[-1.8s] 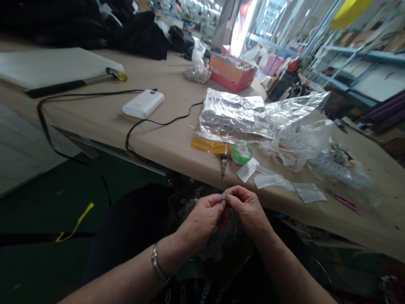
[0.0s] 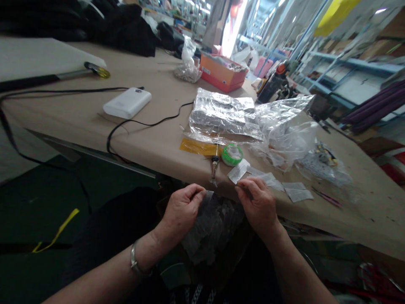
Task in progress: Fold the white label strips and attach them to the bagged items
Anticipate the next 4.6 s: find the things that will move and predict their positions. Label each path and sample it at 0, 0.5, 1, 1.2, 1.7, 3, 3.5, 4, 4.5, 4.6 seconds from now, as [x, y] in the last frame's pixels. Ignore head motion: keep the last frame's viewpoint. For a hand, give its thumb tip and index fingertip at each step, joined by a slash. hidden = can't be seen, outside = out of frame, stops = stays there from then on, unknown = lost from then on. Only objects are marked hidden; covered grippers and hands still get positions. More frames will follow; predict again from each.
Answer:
white label strips: [208, 198] [207, 212] hidden hidden hidden hidden hidden hidden hidden hidden
white label strip: hidden [242, 173] [244, 172] [242, 181] [238, 210] [247, 222] [244, 226] [246, 228] [235, 220] [235, 221]
white label strip: hidden hidden hidden hidden [309, 192] [309, 192] [305, 190] [279, 217] [240, 228] [240, 228]
left hand: [207, 194]/[209, 199] [206, 194]/[205, 196] [215, 200]/[215, 200] [233, 196]/[236, 203] [250, 202]/[248, 204] [259, 216]/[259, 216] [252, 216]/[253, 218] [256, 218]/[257, 220] [245, 213]/[245, 214] [247, 213]/[245, 215]
right hand: [238, 189]/[237, 187] [236, 186]/[235, 179] [242, 188]/[237, 188] [243, 197]/[237, 196] [255, 209]/[251, 195] [249, 234]/[242, 234] [294, 209]/[297, 195] [275, 231]/[271, 225] [240, 236]/[230, 234] [238, 236]/[230, 234]

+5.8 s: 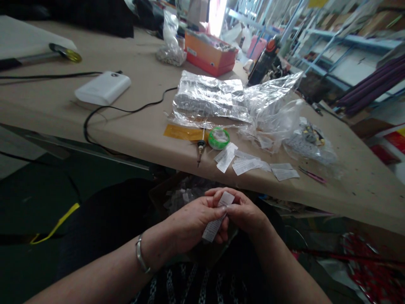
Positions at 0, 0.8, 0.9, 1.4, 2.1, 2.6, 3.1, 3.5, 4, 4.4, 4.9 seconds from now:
white label strip: [218, 216] [210, 214] [209, 214] [201, 209] [195, 178] [196, 174] [195, 172] hidden hidden hidden hidden
white label strip: hidden hidden hidden hidden hidden hidden hidden [224, 155] [228, 156] [217, 191] [216, 198]
left hand: [231, 208]/[230, 220] [224, 204]/[224, 213] [223, 202]/[223, 211] [214, 197]/[215, 207] [192, 173]/[197, 177] [194, 169]/[198, 175] [195, 169]/[198, 175] [188, 181]/[192, 174] [209, 188]/[212, 193] [227, 181]/[228, 184] [226, 187]/[226, 189]
right hand: [223, 210]/[214, 200] [222, 201]/[216, 189] [222, 201]/[218, 185] [212, 190]/[214, 193] [199, 174]/[199, 178] [201, 171]/[200, 174] [199, 173]/[198, 173] [224, 177]/[224, 168] [225, 167]/[224, 168] [220, 208]/[214, 204] [248, 174]/[243, 170]

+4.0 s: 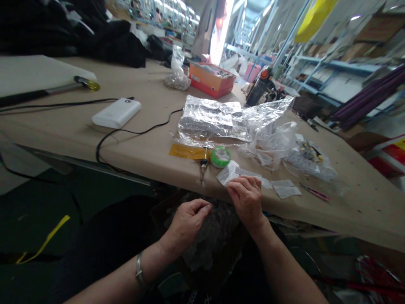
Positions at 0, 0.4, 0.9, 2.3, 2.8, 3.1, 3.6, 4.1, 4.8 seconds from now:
white label strip: [230, 175] [221, 211] [220, 219] [229, 224] [224, 223] [224, 222] [224, 233] [224, 237] [217, 234]
white label strip: hidden [289, 188] [289, 188] [293, 192] [226, 229] [225, 228] hidden hidden hidden
left hand: [213, 208]/[216, 213] [231, 201]/[232, 203] [229, 206]/[230, 208] [236, 211]/[237, 212] [231, 211]/[233, 212] [233, 209]/[233, 213] [235, 214]/[238, 221] [236, 224]/[237, 233] [229, 222]/[229, 229]
right hand: [228, 185]/[227, 186] [224, 230]/[218, 226] [251, 192]/[245, 188] [295, 206]/[289, 200] [228, 235]/[219, 231] [227, 234]/[219, 231] [234, 213]/[234, 213] [231, 226]/[223, 208] [226, 220]/[222, 203]

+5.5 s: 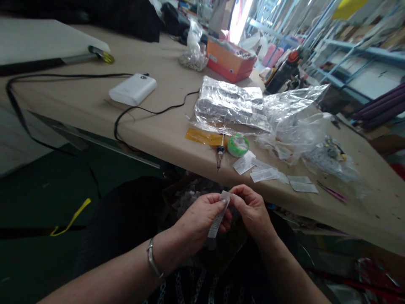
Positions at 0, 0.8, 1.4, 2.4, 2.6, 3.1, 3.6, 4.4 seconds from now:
white label strip: [218, 216] [215, 180] [217, 177] hidden hidden hidden hidden hidden
white label strip: hidden hidden [244, 161] [244, 161] [246, 162] [243, 173] [235, 201] [244, 205]
left hand: [230, 200]/[232, 207] [215, 178]/[219, 182] [215, 174]/[219, 179] [206, 188]/[210, 188] [210, 192]/[214, 196] [236, 191]/[237, 198] [246, 191]/[247, 194] [259, 199]/[262, 199]
right hand: [230, 196]/[230, 198] [221, 179]/[220, 181] [222, 176]/[220, 178] [244, 152]/[242, 148] [245, 171]/[245, 168] [248, 183]/[240, 182] [261, 187]/[262, 174] [249, 216]/[243, 216]

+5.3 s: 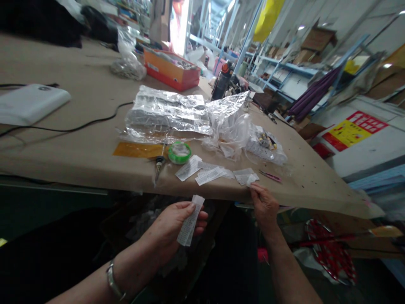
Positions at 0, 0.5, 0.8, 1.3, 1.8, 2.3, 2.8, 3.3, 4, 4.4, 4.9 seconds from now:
white label strip: [190, 220] [185, 218] [182, 217] [183, 229] [184, 240] [178, 233] [160, 230] [156, 199] [155, 195] [153, 194] hidden
white label strip: [251, 179] [176, 228] [170, 230] hidden hidden hidden hidden hidden hidden hidden hidden
left hand: [199, 206]/[202, 209] [193, 206]/[193, 208] [190, 208]/[190, 209] [190, 210]/[195, 217] [196, 222]/[198, 234] [187, 217]/[188, 226] [168, 212]/[172, 221] [147, 196]/[154, 199] [148, 192]/[154, 196] [148, 194]/[154, 198] [147, 206]/[154, 201]
right hand: [254, 191]/[250, 187] [186, 234]/[176, 234] [183, 235]/[173, 236] [194, 219]/[192, 199] [193, 230]/[186, 221] [185, 219]/[181, 205] [169, 206]/[172, 211] [155, 196]/[157, 200] [156, 191]/[156, 195] [153, 197]/[154, 196] [186, 184]/[180, 177]

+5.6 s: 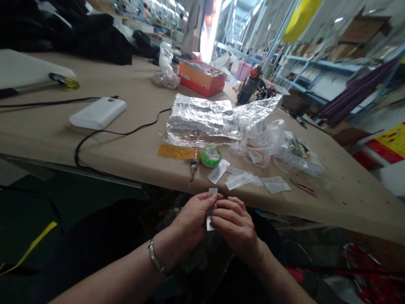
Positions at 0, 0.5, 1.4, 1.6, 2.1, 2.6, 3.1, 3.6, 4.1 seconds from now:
white label strip: [211, 209] [214, 216] [226, 220] [223, 222] [226, 227] [220, 228] [215, 227] [214, 231] [212, 237]
white label strip: hidden [279, 183] [279, 183] [279, 183] [283, 189] [218, 230] [215, 231] [214, 231] [212, 237]
left hand: [222, 197]/[222, 198] [224, 202]/[223, 206] [232, 208]/[235, 209] [229, 209]/[231, 208] [231, 213]/[233, 214] [227, 214]/[229, 215] [224, 213]/[227, 216] [222, 212]/[228, 216] [226, 221]/[227, 230]
right hand: [219, 222]/[211, 220] [242, 191]/[236, 188] [229, 231]/[222, 228] [263, 204]/[267, 188] [286, 203]/[282, 198] [225, 234]/[216, 233] [223, 237]/[215, 236] [234, 220]/[232, 207] [221, 214]/[225, 216]

